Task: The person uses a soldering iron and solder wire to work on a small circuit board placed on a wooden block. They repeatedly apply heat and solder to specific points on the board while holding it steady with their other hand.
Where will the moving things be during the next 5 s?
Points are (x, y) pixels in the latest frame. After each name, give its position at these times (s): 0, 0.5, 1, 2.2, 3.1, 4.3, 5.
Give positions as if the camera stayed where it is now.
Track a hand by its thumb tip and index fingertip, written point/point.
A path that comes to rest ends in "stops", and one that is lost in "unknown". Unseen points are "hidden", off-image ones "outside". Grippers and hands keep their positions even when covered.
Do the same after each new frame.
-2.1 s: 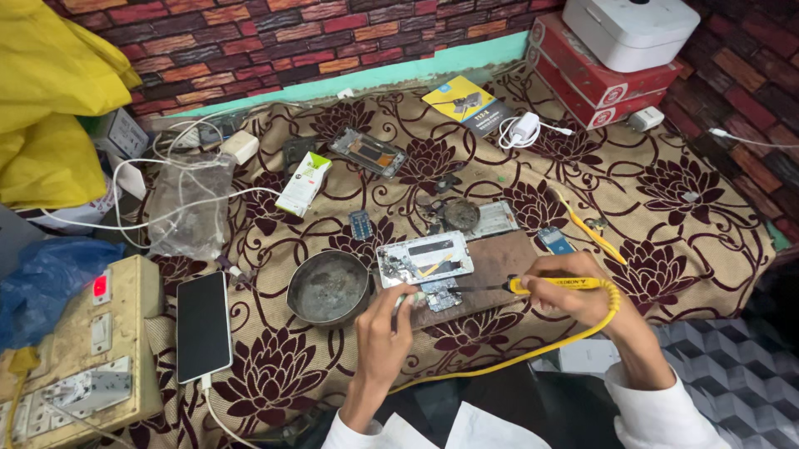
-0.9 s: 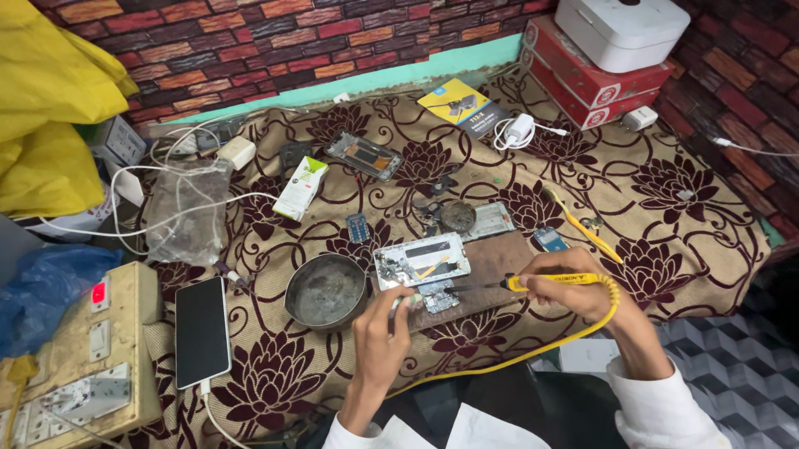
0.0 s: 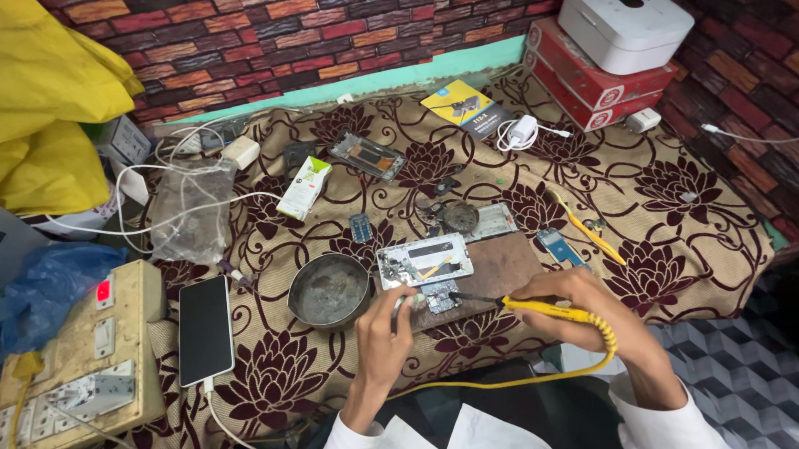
yellow soldering iron: (532, 307) (529, 311) (531, 297) (533, 294) (534, 290) (537, 291) (532, 297)
right hand: (524, 320)/(514, 300) (518, 322)/(509, 302) (518, 293)/(525, 306) (522, 298)/(522, 302) (524, 284)/(526, 298) (530, 288)/(526, 301) (524, 304)/(516, 294)

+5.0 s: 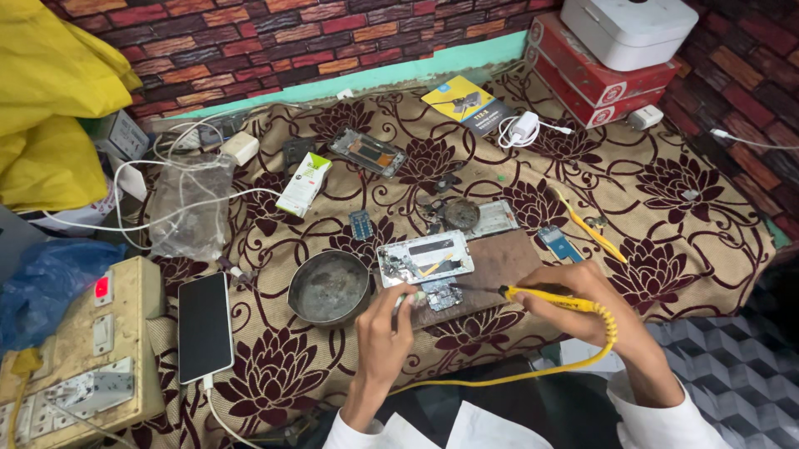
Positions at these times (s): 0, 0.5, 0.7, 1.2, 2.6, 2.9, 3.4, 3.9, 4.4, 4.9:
right hand: (524, 302)/(516, 292) (521, 315)/(516, 291) (522, 316)/(515, 294) (517, 298)/(519, 298) (526, 283)/(530, 297) (521, 298)/(518, 296) (527, 283)/(531, 298) (522, 297)/(527, 304) stops

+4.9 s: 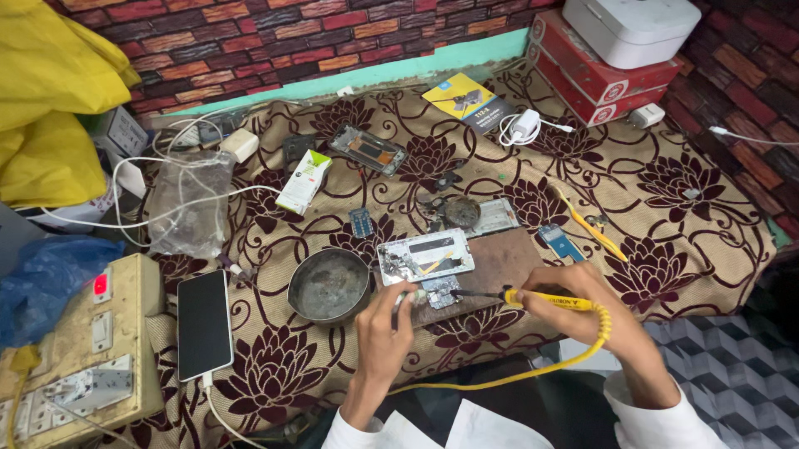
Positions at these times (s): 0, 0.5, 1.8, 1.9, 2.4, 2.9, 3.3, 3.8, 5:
yellow soldering iron: (532, 298) (535, 294) (533, 296) (533, 297) (528, 302) (528, 305) (522, 300) (525, 305) (517, 306)
right hand: (522, 300)/(524, 302) (526, 293)/(533, 305) (524, 299)/(525, 300) (522, 299)/(524, 296) (521, 303)/(523, 302) (521, 316)/(515, 299) (519, 311)/(507, 298) (518, 310)/(518, 306) (508, 308)/(508, 299)

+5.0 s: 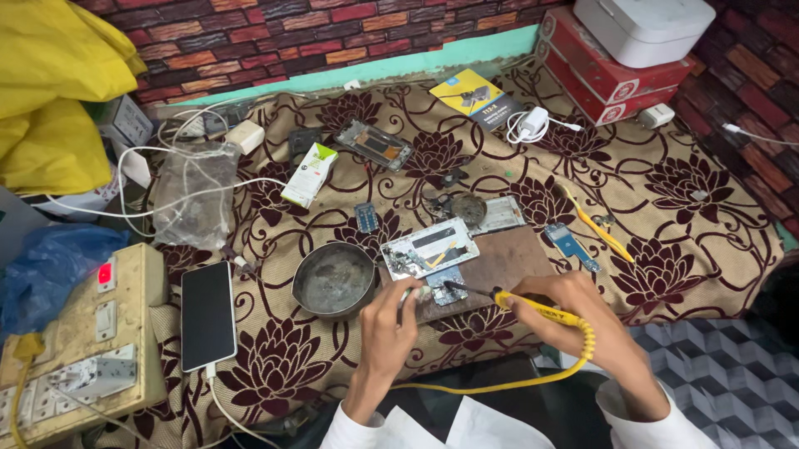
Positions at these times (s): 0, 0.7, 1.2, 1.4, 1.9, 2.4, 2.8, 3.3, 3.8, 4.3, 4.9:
yellow soldering iron: (522, 304) (536, 308) (542, 297) (544, 293) (542, 297) (542, 297) (541, 292) (540, 298) (539, 298) stops
right hand: (513, 306)/(513, 297) (529, 312)/(527, 306) (535, 293)/(545, 311) (541, 284)/(552, 309) (538, 305)/(534, 286) (533, 302)/(533, 296) (538, 290)/(544, 308) (533, 309)/(520, 297) (531, 301)/(527, 299) (530, 291)/(535, 305) (523, 300)/(523, 291)

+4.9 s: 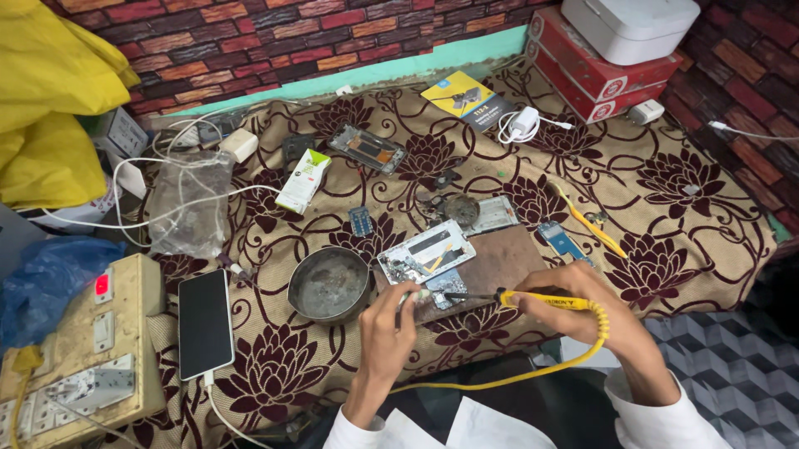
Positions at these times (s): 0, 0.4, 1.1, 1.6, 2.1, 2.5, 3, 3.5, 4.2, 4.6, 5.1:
yellow soldering iron: (528, 299) (526, 307) (526, 302) (524, 304) (520, 307) stops
right hand: (518, 301)/(517, 292) (515, 306)/(516, 304) (521, 291)/(528, 315) (519, 303)/(525, 289) (514, 313)/(518, 297) (511, 307)/(520, 309) (508, 311)/(512, 311) (505, 312)/(508, 313) (503, 310)/(519, 319) (505, 312)/(508, 313) (501, 307)/(508, 310)

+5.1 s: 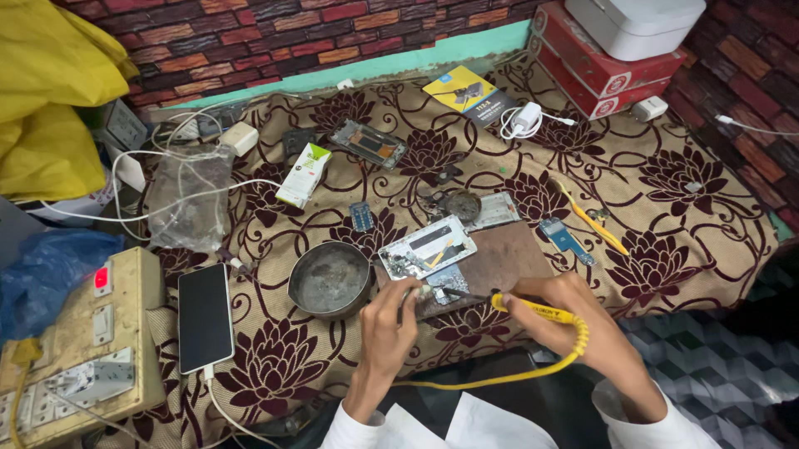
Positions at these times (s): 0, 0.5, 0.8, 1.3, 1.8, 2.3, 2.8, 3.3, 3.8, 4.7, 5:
yellow soldering iron: (519, 307) (516, 321) (511, 318) (509, 321) (506, 326) (506, 325) (518, 309) (518, 310) (516, 316) stops
right hand: (505, 304)/(512, 307) (506, 325)/(515, 324) (501, 318)/(509, 319) (498, 322)/(510, 326) (495, 327)/(505, 331) (494, 325)/(505, 328) (507, 302)/(517, 313) (507, 309)/(512, 310) (504, 317)/(506, 311) stops

